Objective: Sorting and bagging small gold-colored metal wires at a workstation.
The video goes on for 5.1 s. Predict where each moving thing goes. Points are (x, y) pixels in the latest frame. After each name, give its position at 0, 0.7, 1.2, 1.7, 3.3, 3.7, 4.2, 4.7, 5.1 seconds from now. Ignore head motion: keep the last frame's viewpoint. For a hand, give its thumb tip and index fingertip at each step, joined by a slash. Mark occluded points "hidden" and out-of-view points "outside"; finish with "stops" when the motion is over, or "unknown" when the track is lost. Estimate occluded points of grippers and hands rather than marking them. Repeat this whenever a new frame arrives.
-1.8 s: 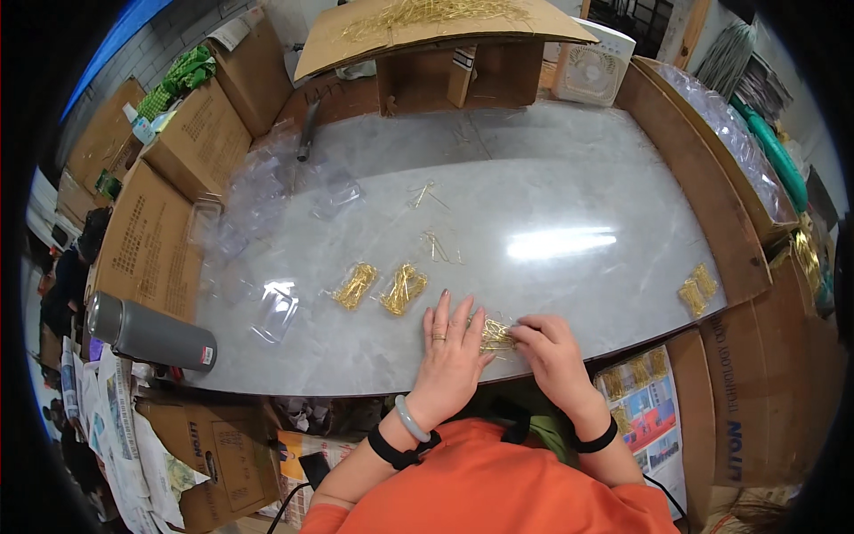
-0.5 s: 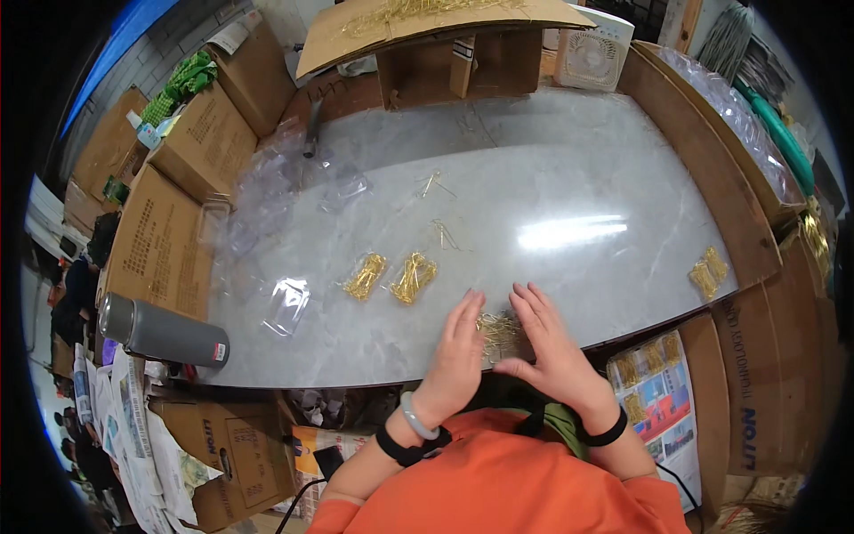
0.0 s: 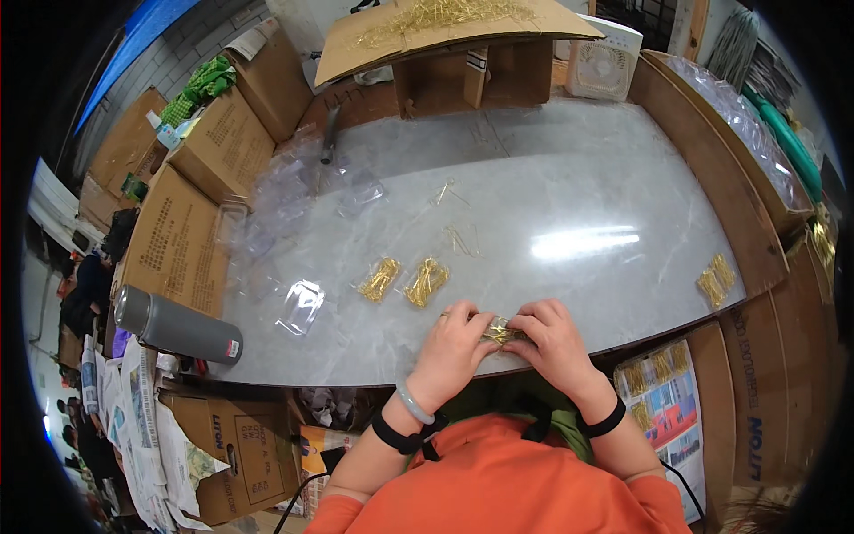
small bunch of gold wires: (499, 331) (501, 328) (502, 335) (516, 331) (515, 328) (501, 333) stops
clear plastic tray of gold wires: (426, 282) (426, 282) (426, 282) (426, 282) (426, 282) (426, 282) (426, 282) (444, 349) (487, 411)
left hand: (491, 345)/(491, 315) (485, 349)/(485, 308) (492, 345)/(498, 300) (498, 348)/(508, 310) (497, 346)/(509, 304) (492, 344)/(498, 316) (401, 308)/(408, 318) (416, 366)/(427, 374) (462, 416)/(468, 423)
right hand: (511, 350)/(512, 322) (522, 340)/(517, 312) (518, 338)/(506, 311) (532, 352)/(528, 305) (529, 351)/(535, 303) (524, 348)/(509, 313) stops

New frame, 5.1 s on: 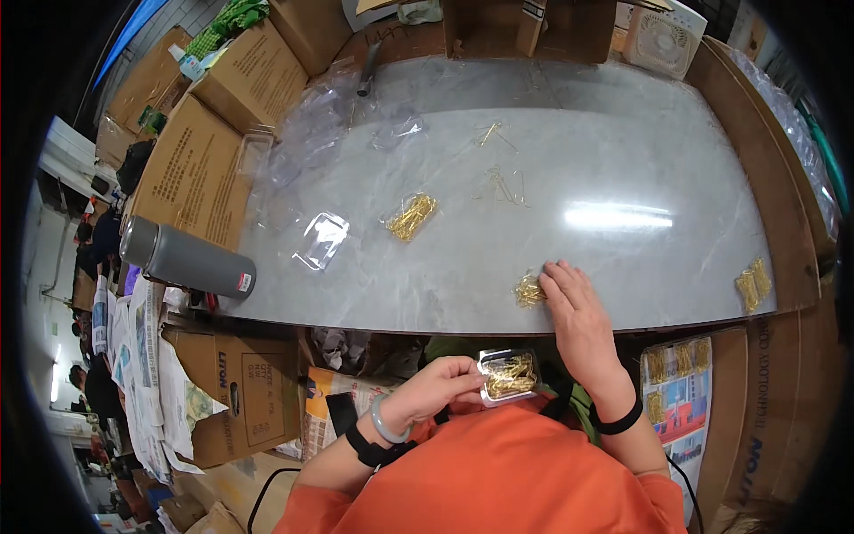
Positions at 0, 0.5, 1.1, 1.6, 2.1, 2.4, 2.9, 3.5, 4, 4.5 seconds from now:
small bunch of gold wires: (530, 288) (495, 373) hidden hidden hidden hidden hidden hidden hidden hidden
clear plastic tray of gold wires: (508, 375) (494, 382) (503, 295) (517, 299) (520, 296) (518, 293) (512, 293) (514, 293) (512, 290) (499, 297)
left hand: (480, 376)/(485, 384) (479, 379)/(485, 388) (499, 307)/(479, 266) (509, 319)/(501, 289) (514, 318)/(504, 284) (511, 317)/(503, 282) (509, 317)/(495, 281) (511, 320)/(499, 281) (511, 323)/(499, 282) (505, 332)/(485, 271)
right hand: (560, 308)/(546, 275) (516, 387)/(504, 359) (521, 304)/(511, 280) (547, 307)/(557, 269) (550, 309)/(563, 276) (544, 310)/(542, 281) (547, 287)/(550, 274) (545, 283)/(548, 283) (533, 297)/(540, 282) (506, 321)/(515, 274)

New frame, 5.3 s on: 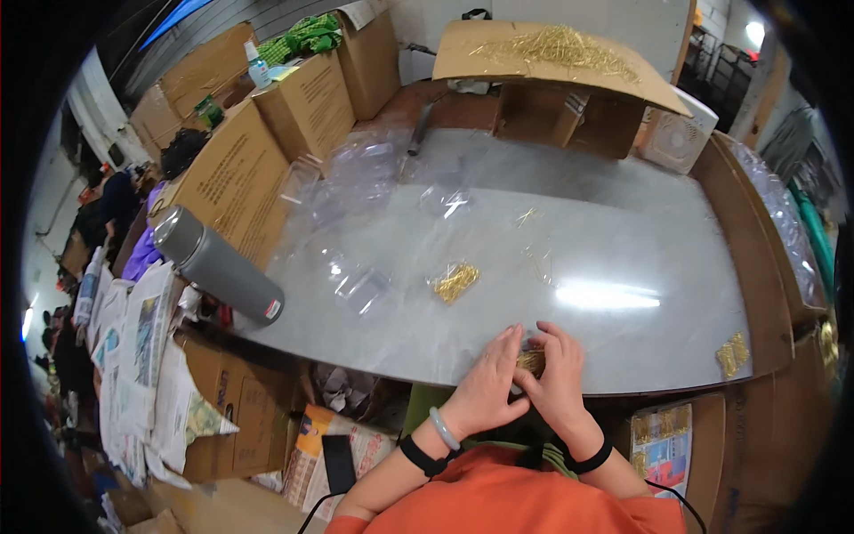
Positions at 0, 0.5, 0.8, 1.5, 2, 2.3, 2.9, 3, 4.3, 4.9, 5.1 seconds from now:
clear plastic tray of gold wires: (530, 359) (533, 349) (529, 354) (525, 352) (498, 304) stops
few loose gold wires: (539, 263) (539, 263) (539, 263) (562, 316) (566, 321) (554, 328) (570, 345) (574, 345) (569, 350) (560, 359) (560, 361)
left hand: (526, 393)/(516, 325) (529, 385)/(523, 333) (528, 390)/(521, 338) (520, 384)/(517, 331) (518, 402)/(525, 380) (532, 381)/(527, 347) (558, 377)/(562, 329) (555, 378)/(568, 337) (557, 366)/(559, 340) (534, 376)/(551, 347) (540, 373)/(555, 344)
right hand: (516, 370)/(535, 334) (574, 211)/(576, 196) (535, 196)/(549, 178) (584, 344)/(576, 315) (569, 354)/(599, 309) (576, 366)/(562, 350) (579, 362)/(577, 349) (574, 364)/(575, 348) (577, 374)/(576, 335) (555, 374)/(560, 350) (555, 377)/(562, 348)

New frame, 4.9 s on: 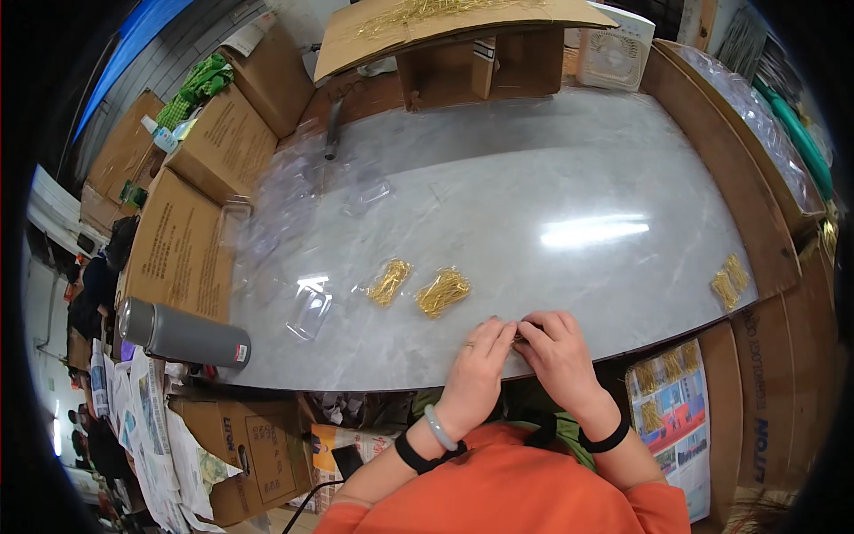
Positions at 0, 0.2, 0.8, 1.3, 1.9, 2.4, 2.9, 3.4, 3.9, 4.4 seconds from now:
few loose gold wires: (519, 336) (520, 338) (527, 346) (518, 352) (513, 371) (511, 374) (514, 372) (518, 365) (506, 374) (509, 370)
left hand: (502, 356)/(511, 322) (507, 351)/(515, 318) (512, 363)/(517, 332) (501, 369)/(517, 350) (495, 378)/(507, 364) (490, 375)/(504, 366) (494, 374)/(506, 360) (503, 376)/(512, 351) (507, 383)/(515, 374) (493, 374)/(499, 363)
right hand: (525, 349)/(521, 324) (526, 352)/(523, 321) (530, 358)/(531, 332) (521, 371)/(521, 333) (527, 383)/(519, 369) (523, 379)/(516, 367) (526, 375)/(525, 367) (523, 365)/(526, 353) (512, 378)/(510, 357) (526, 359)/(524, 346)

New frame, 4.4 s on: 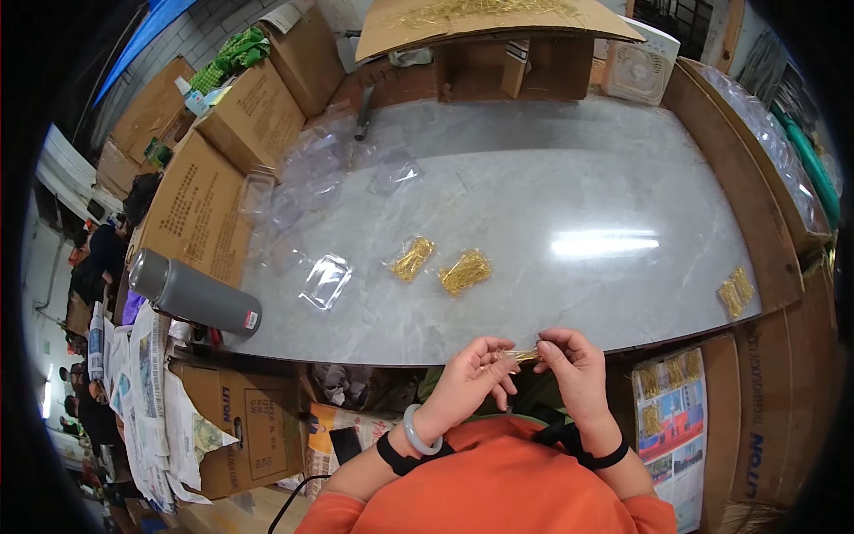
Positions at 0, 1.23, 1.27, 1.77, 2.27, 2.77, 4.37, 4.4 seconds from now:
clear plastic tray of gold wires: (464, 271) (493, 330) (493, 329) (501, 327) (501, 327) (488, 332) (712, 285) (712, 282)
left hand: (508, 357)/(513, 348) (500, 356)/(478, 306) (500, 355)/(478, 306) (499, 353)/(491, 308) (495, 357)/(490, 307) (481, 373)/(463, 295) (489, 355)/(485, 306) (487, 354)/(484, 306)
right hand: (540, 345)/(539, 333) (517, 324)/(516, 313) (517, 323)/(515, 312) (517, 351)/(520, 313) (510, 348)/(516, 309) (481, 357)/(492, 310) (691, 284)/(720, 280) (691, 280)/(720, 276)

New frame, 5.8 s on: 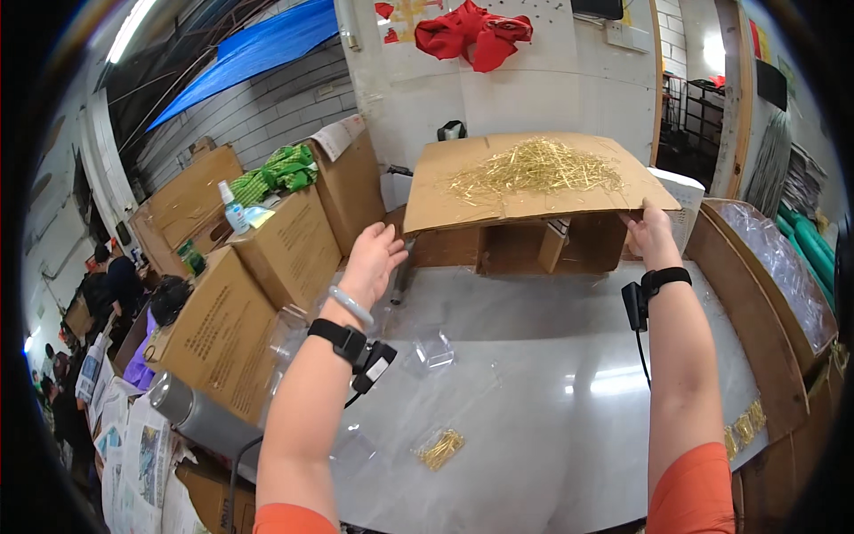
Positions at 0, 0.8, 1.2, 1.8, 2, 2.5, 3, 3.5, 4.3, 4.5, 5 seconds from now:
flat cardboard sheet: (535, 179) (535, 173) (539, 180) (566, 211) (574, 215) (566, 178) (583, 259) (605, 325) hidden hidden hidden
large heap of gold wires: (538, 170) (539, 162) (541, 168) (599, 253) (609, 315) (581, 369) stops
left hand: (389, 223)/(382, 224) (402, 175)/(401, 169) (428, 188)/(432, 185) (454, 250)/(451, 219) (459, 272)/(457, 235) (457, 236)/(457, 219) (446, 312)/(466, 291) (445, 347)/(469, 315) (522, 376)/(529, 337) (474, 408)/(479, 377) outside/(580, 517)
right hand: (641, 195)/(641, 191) (650, 185)/(649, 184) (645, 189)/(656, 176) (674, 254)/(673, 261) (643, 292)/(658, 310) (616, 317)/(633, 305) (640, 301)/(624, 288) (772, 316)/(798, 287) unknown

